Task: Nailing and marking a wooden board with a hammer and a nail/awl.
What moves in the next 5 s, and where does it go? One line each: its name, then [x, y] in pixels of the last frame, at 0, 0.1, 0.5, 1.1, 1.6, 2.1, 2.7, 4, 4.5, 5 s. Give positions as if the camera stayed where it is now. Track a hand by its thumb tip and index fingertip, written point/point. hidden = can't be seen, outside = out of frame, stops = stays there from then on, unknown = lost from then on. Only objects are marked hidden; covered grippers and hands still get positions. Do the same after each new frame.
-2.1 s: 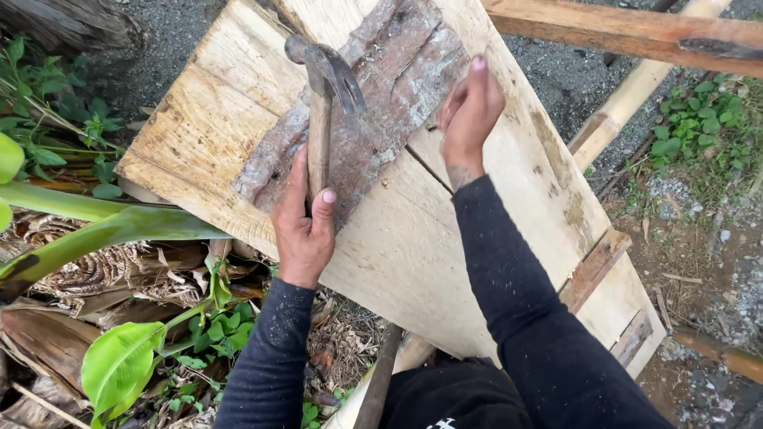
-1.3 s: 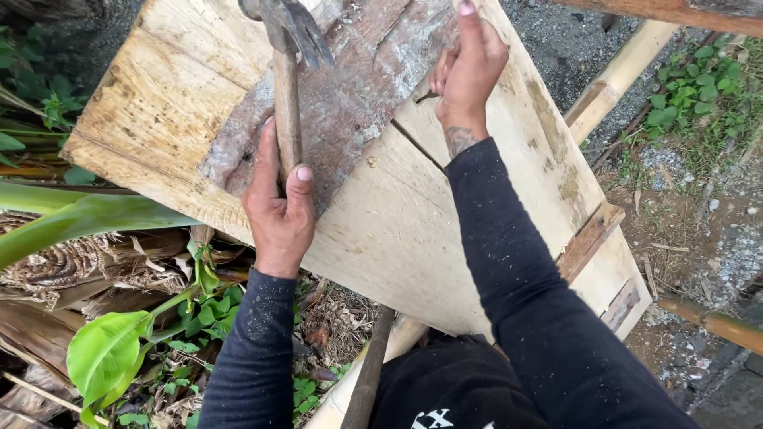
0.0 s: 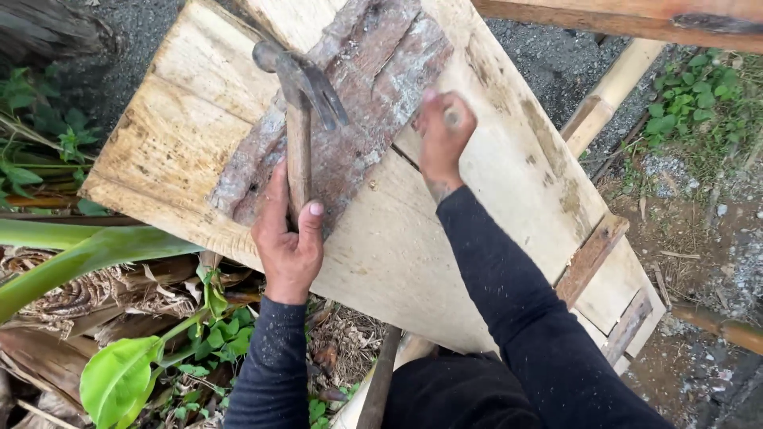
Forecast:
claw hammer with wooden handle: [297, 119] [289, 112] [278, 96] [268, 88] [262, 109] [266, 114] [357, 249] [544, 231] [503, 160] [529, 186]
small chisel with pale wooden handle: [449, 118] [445, 92] [443, 110] [446, 110] [424, 101] [495, 87] [448, 79] [434, 105] [436, 99] [429, 99]
left hand: [315, 198]/[276, 158] [316, 198]/[276, 160] [305, 186]/[264, 150] [293, 169]/[253, 133] [290, 186]/[251, 150] [296, 190]/[259, 155] [345, 301]/[327, 266] [509, 294]/[510, 250] [462, 229]/[481, 180] [483, 225]/[537, 209]
right hand: [426, 82]/[430, 102] [438, 64]/[433, 93] [430, 88]/[432, 115] [425, 81]/[432, 108] [434, 51]/[434, 91] [503, 102]/[530, 67] [431, 94]/[432, 81] [435, 114]/[437, 108] [434, 105]/[441, 96] [426, 110]/[432, 103]

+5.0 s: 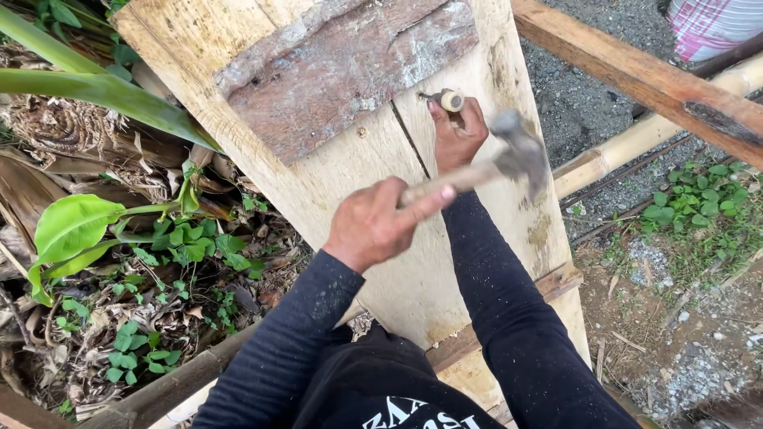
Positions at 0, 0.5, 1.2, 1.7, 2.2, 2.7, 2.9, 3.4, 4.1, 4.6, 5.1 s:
claw hammer with wooden handle: [471, 178] [444, 118] [449, 239] [350, 222] [380, 189] [378, 171] [404, 159] [449, 26] [474, 29] [485, 52] [460, 120]
small chisel with pale wooden handle: [445, 99] [439, 89] [431, 95] [417, 107] [417, 107] [417, 107] [417, 107] [464, 132] [462, 137] [425, 110] [414, 104]
left hand: [424, 201]/[464, 193] [405, 176]/[417, 131] [414, 270]/[425, 244] [339, 266]/[333, 224] [363, 242]/[365, 200] [384, 184]/[398, 143] [412, 160]/[399, 138] [453, 42]/[447, 22] [486, 44]/[483, 20] [500, 52]/[489, 49] [489, 129]/[461, 124]
right hand: [433, 102]/[442, 99] [440, 122]/[457, 99] [420, 94]/[438, 80] [399, 76]/[417, 87] [461, 49]/[438, 67] [412, 144]/[421, 124] [460, 137]/[458, 131] [463, 130]/[478, 124] [462, 134]/[471, 126] [430, 133]/[439, 105] [425, 124]/[438, 105]

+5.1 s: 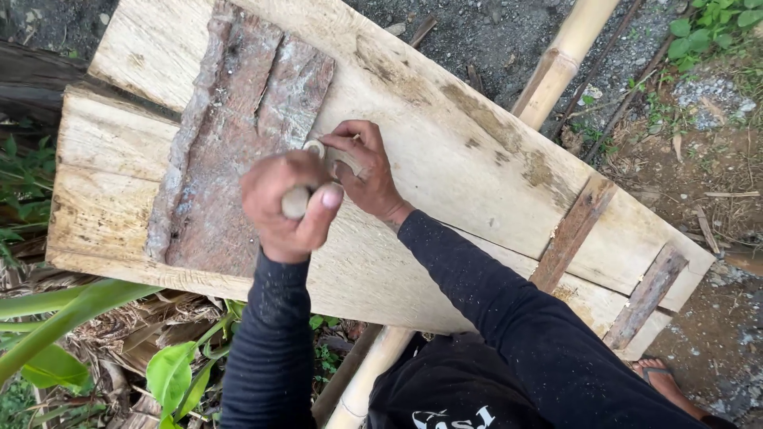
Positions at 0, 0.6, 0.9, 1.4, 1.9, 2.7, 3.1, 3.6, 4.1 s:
claw hammer with wooden handle: [310, 191] [329, 260] [360, 264] [384, 250] [401, 188] [368, 177] [328, 172] [310, 265] [362, 254]
small chisel with pale wooden handle: [314, 150] [341, 197] [351, 135] [329, 118] [332, 131] [339, 133] [332, 135] [332, 138] [331, 141]
left hand: [336, 184]/[320, 185] [369, 315]/[346, 316] [394, 332]/[375, 307] [393, 306]/[364, 265] [393, 273]/[366, 247] [369, 252]/[348, 222] [353, 239]/[333, 202] [346, 314]/[302, 297] [375, 306]/[354, 270]
right hand: [331, 164]/[327, 144] [335, 205]/[329, 188] [343, 147]/[342, 128] [322, 132]/[311, 112] [324, 143]/[319, 125] [334, 147]/[328, 129] [334, 142]/[330, 114] [327, 148]/[324, 133] [320, 146]/[313, 131]

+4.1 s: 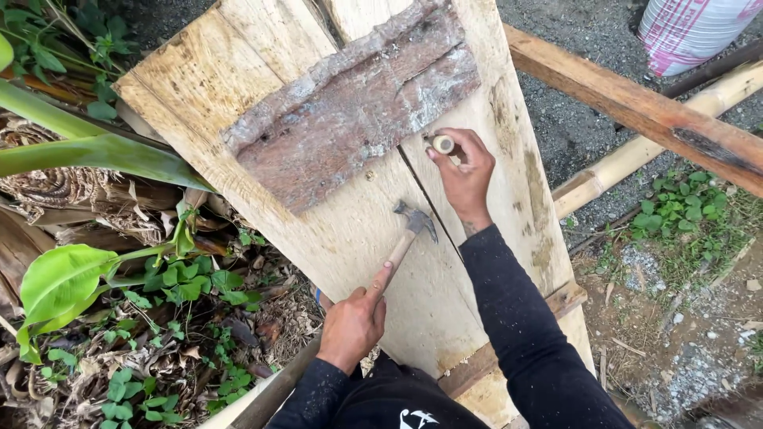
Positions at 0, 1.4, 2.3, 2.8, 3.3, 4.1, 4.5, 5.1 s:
claw hammer with wooden handle: [399, 250] [402, 243] [401, 250] [400, 264] [398, 264] [393, 274] [397, 260] [401, 284]
small chisel with pale wooden handle: [439, 143] [439, 135] [441, 142] [436, 131] [435, 132] [434, 147] [442, 145] [455, 141]
left hand: [383, 301]/[385, 260] [386, 298]/[386, 254] [382, 302]/[384, 259] [378, 306]/[381, 267] [375, 306]/[376, 266] [381, 308]/[377, 268] [381, 307]/[377, 268] [387, 332]/[382, 289]
right hand: [429, 141]/[436, 126] [424, 135]/[435, 120] [419, 127]/[421, 145] [430, 110]/[449, 132] [473, 84]/[458, 108] [476, 113]/[454, 135] [701, 98]/[652, 111] [479, 115]/[480, 125]

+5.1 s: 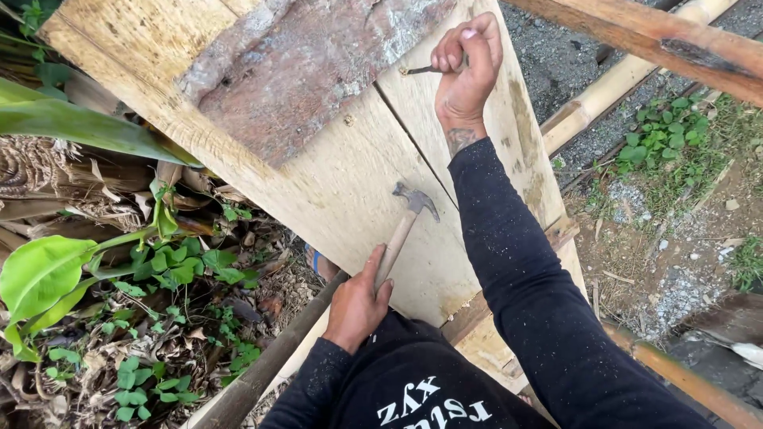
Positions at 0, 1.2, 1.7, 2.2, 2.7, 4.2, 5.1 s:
claw hammer with wooden handle: [399, 235] [523, 162] [494, 135] [444, 109] [426, 98] [374, 225] [374, 230]
small chisel with pale wooden handle: [444, 67] [452, 68] [444, 81] [433, 69] [420, 67] [423, 67] [428, 69]
left hand: [392, 284]/[381, 242] [475, 236]/[479, 195] [458, 213]/[465, 170] [420, 182]/[424, 139] [411, 177]/[410, 128] [368, 277]/[354, 238] [370, 275]/[354, 235]
right hand: [469, 32]/[470, 44] [433, 69]/[439, 64] [421, 86]/[424, 83] [411, 76]/[414, 66] [420, 95]/[429, 66] [416, 65]/[417, 71] [423, 69]/[430, 62]

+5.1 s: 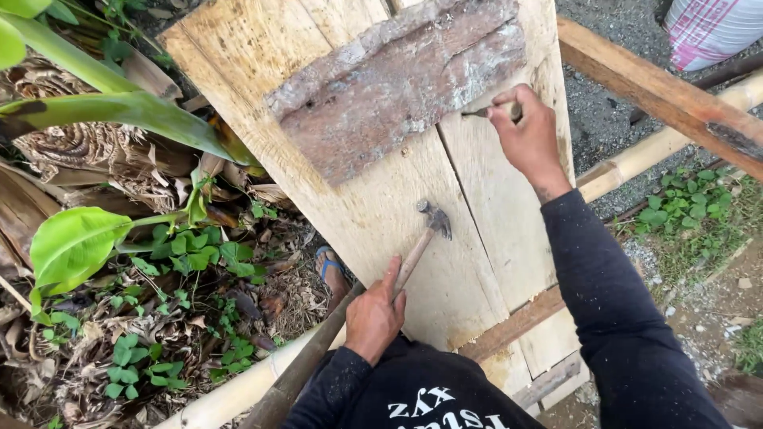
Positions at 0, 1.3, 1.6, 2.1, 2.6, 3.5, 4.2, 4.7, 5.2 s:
claw hammer with wooden handle: [416, 253] [426, 271] [447, 247] [500, 146] [576, 162] [560, 147] [500, 141] [470, 210] [412, 255]
small chisel with pale wooden handle: [496, 112] [489, 108] [485, 112] [489, 113] [510, 113] [514, 108] [486, 114] [489, 108] [477, 116]
left hand: [405, 295]/[396, 254] [412, 312]/[404, 274] [429, 297]/[419, 257] [477, 211]/[492, 167] [508, 229]/[547, 194] [506, 212]/[538, 178] [472, 205]/[491, 172] [450, 257]/[452, 227] [398, 302]/[393, 267]
right hand: [491, 111]/[499, 106] [483, 112]/[489, 101] [478, 121]/[480, 110] [482, 123]/[476, 110] [499, 126]/[498, 115] [503, 123]/[496, 109] [489, 126]/[509, 96] [473, 110]/[491, 101] [466, 117]/[480, 113]

